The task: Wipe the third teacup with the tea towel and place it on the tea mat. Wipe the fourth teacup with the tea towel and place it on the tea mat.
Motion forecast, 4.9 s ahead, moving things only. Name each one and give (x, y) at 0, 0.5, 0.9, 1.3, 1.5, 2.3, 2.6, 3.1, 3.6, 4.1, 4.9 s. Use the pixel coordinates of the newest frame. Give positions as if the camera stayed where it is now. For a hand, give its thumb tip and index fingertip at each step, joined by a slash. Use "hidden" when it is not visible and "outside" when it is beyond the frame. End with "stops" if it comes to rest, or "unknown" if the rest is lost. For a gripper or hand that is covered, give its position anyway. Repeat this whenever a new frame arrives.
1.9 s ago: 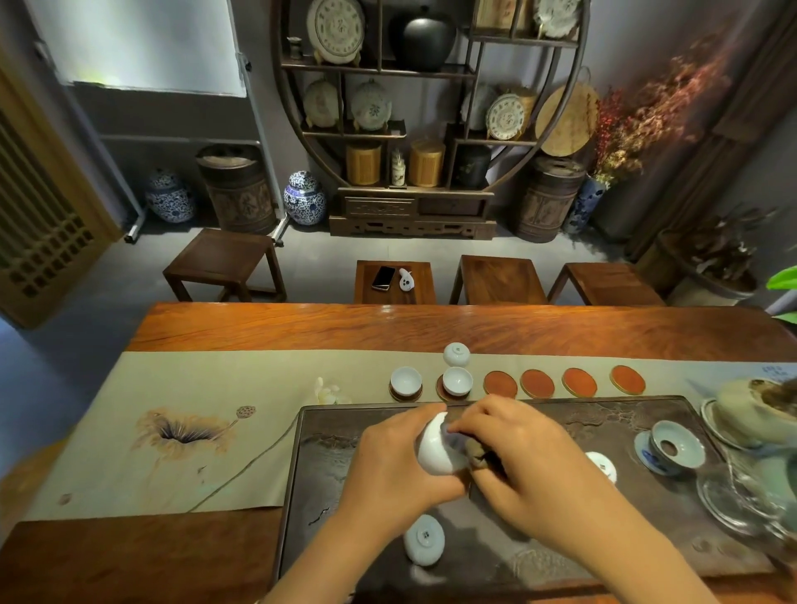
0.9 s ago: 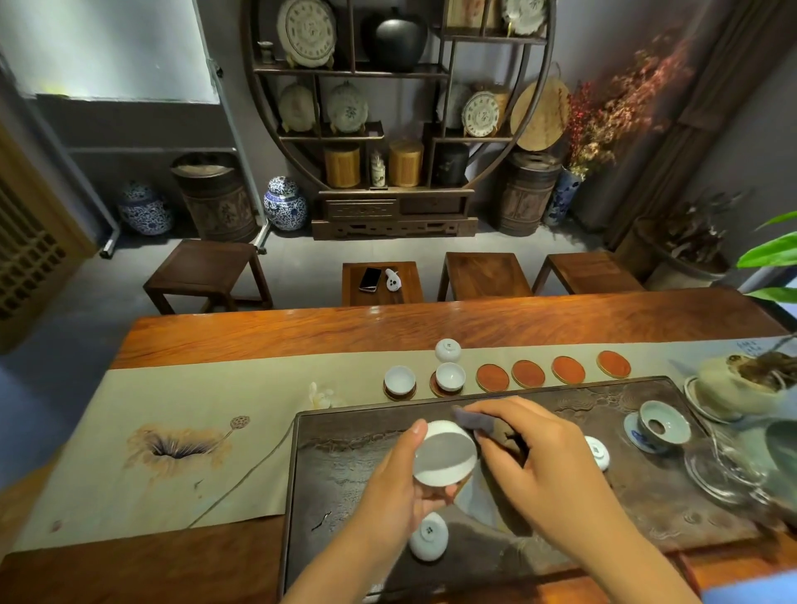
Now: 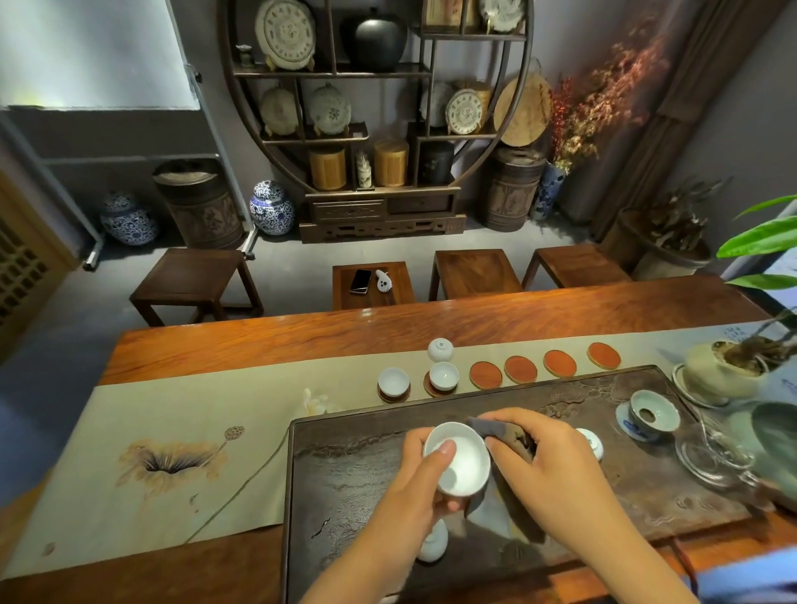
small white teacup: (457, 458) (455, 443) (478, 431) (499, 370) (505, 347) (490, 365) stops
grey-brown tea towel: (508, 467) (507, 462) (531, 464) (600, 442) (649, 405) (644, 392) (644, 391) (654, 408) (701, 437) (728, 457) (703, 461)
left hand: (455, 446)/(463, 441) (485, 491)/(453, 406) (500, 472)/(482, 410) (518, 390)/(500, 354) (524, 359)/(502, 333) (504, 378)/(481, 357) (519, 352)/(511, 332) (624, 380)/(632, 371) (596, 402)/(605, 393) (584, 454)/(585, 417) (586, 462)/(594, 433)
right hand: (492, 440)/(471, 424) (494, 434)/(477, 411) (520, 430)/(503, 408) (584, 411)/(570, 391) (628, 393)/(627, 370) (630, 388)/(624, 367) (630, 377)/(623, 359) (648, 376)/(640, 361) (707, 418)/(702, 417) (743, 442)/(730, 432) (726, 443)/(714, 451)

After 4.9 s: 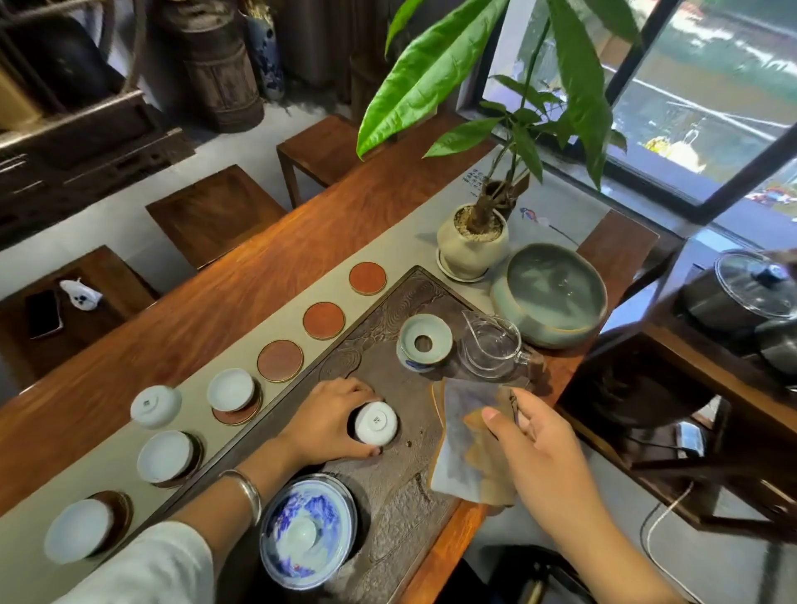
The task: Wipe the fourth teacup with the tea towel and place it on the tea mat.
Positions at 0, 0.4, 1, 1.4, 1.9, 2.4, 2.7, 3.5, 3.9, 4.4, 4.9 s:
small white teacup: (376, 423) (373, 424) (158, 544) (55, 583) (65, 581) (62, 594) outside outside outside outside outside
grey-brown tea towel: (471, 443) (469, 458) (264, 471) (124, 521) (132, 513) (196, 549) (135, 572) outside (259, 523) outside (160, 603)
left hand: (383, 451)/(382, 398) (385, 457)/(377, 387) (239, 539)/(192, 471) (168, 544)/(122, 479) (176, 540)/(132, 516) (182, 551)/(132, 505) (174, 588)/(124, 558) outside/(143, 547) outside/(142, 545) outside outside/(163, 555)
right hand: (484, 406)/(478, 414) (464, 420)/(461, 410) (261, 459)/(184, 441) (182, 504)/(55, 522) (238, 499)/(93, 526) (184, 469)/(38, 524) (163, 548)/(44, 598) (140, 599)/outside (224, 450)/(115, 523) outside (171, 554)/outside

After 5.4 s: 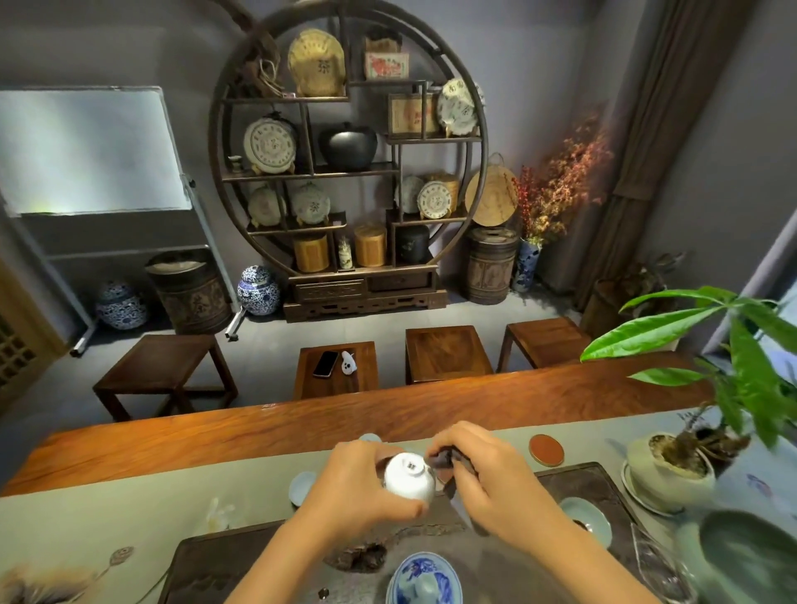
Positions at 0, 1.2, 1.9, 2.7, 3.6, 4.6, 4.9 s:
small white teacup: (410, 478) (434, 460) (399, 446) (411, 464) (415, 471) (418, 470) (420, 478)
grey-brown tea towel: (455, 481) (468, 439) (459, 511) (449, 488) (466, 478) (442, 473) (481, 481)
left hand: (426, 501)/(412, 482) (456, 489)/(450, 451) (428, 473)/(417, 432) (442, 488)/(432, 451) (438, 496)/(424, 463) (439, 486)/(414, 475) (443, 501)/(423, 467)
right hand: (459, 458)/(428, 451) (473, 421)/(447, 412) (459, 467)/(436, 452) (452, 471)/(424, 453) (464, 440)/(439, 425) (429, 470)/(418, 458) (457, 447)/(444, 439)

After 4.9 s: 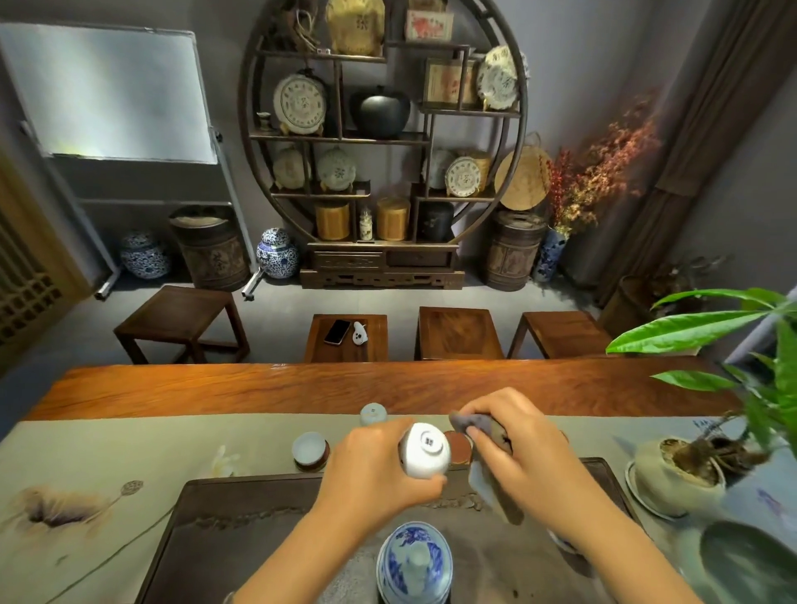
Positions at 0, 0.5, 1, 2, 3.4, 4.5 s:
small white teacup: (425, 451) (420, 453) (441, 473) (452, 497) (457, 485) (479, 480)
grey-brown tea towel: (488, 461) (482, 510) (465, 442) (454, 462) (483, 476) (531, 527)
left hand: (446, 476)/(429, 440) (444, 482)/(420, 462) (457, 502)/(453, 443) (464, 528)/(466, 468) (484, 515)/(480, 486) (492, 501)/(486, 454)
right hand: (467, 425)/(454, 415) (464, 459)/(450, 451) (443, 427)/(428, 420) (451, 457)/(440, 454) (483, 483)/(464, 468) (532, 479)/(518, 471)

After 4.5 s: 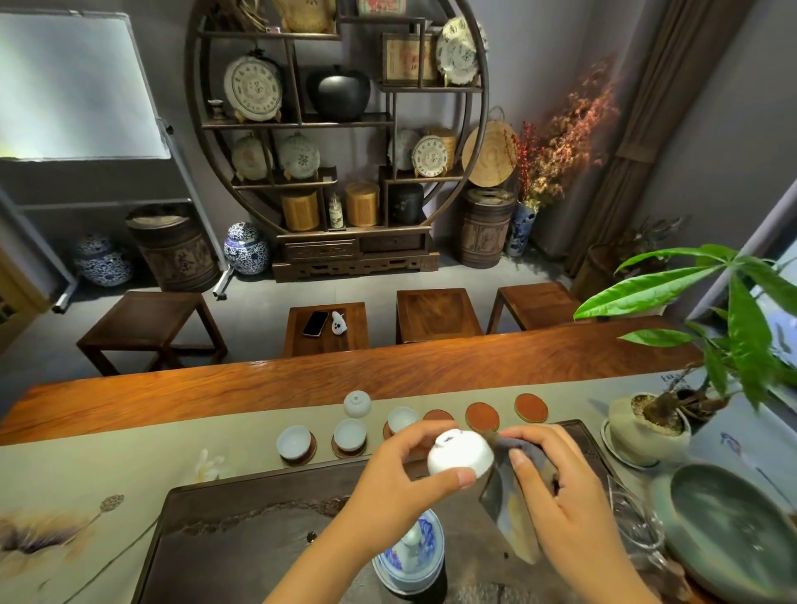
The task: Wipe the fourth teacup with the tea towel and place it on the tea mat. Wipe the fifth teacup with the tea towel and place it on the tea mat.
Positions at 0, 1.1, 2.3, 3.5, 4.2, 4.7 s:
small white teacup: (460, 455) (448, 470) (467, 420) (446, 415) stops
grey-brown tea towel: (512, 493) (487, 495) (527, 457) (527, 435) (466, 424) (439, 412)
left hand: (473, 473)/(465, 428) (463, 521)/(456, 443) (484, 437)/(467, 405) (462, 423)/(433, 399) (349, 404)/(329, 388) (360, 400)/(352, 384)
right hand: (510, 448)/(495, 441) (478, 444)/(465, 432) (526, 424)/(516, 413) (526, 414)/(517, 400) (466, 400)/(454, 391) (443, 396)/(432, 387)

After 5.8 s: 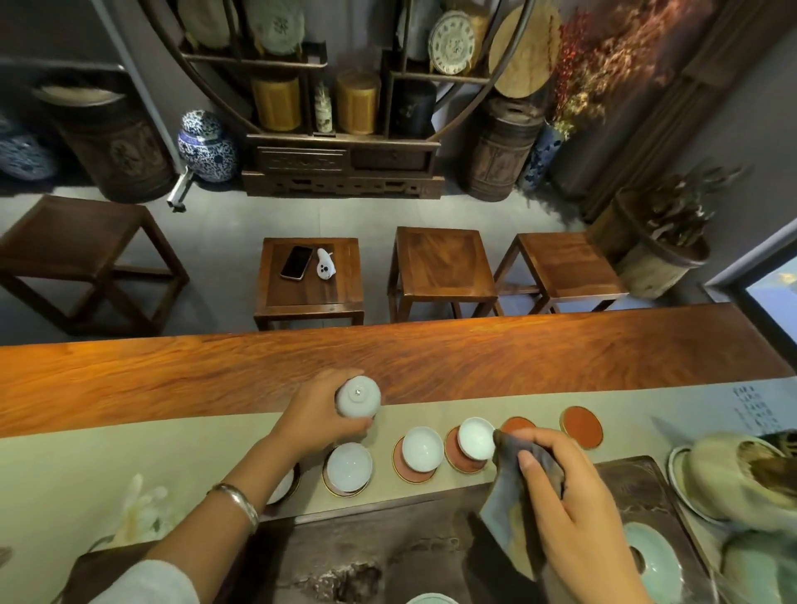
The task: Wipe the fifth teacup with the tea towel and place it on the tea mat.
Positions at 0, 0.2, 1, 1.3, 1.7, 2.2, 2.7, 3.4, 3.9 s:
small white teacup: (359, 397) (369, 408) outside outside outside outside outside outside outside
grey-brown tea towel: (511, 501) (520, 516) outside outside outside outside outside outside outside
left hand: (371, 426)/(366, 374) (381, 444)/(379, 384) outside/(558, 603) outside outside outside/(521, 549) outside/(537, 557) outside outside
right hand: (517, 455)/(506, 445) (530, 459)/(519, 450) outside outside outside outside outside outside outside

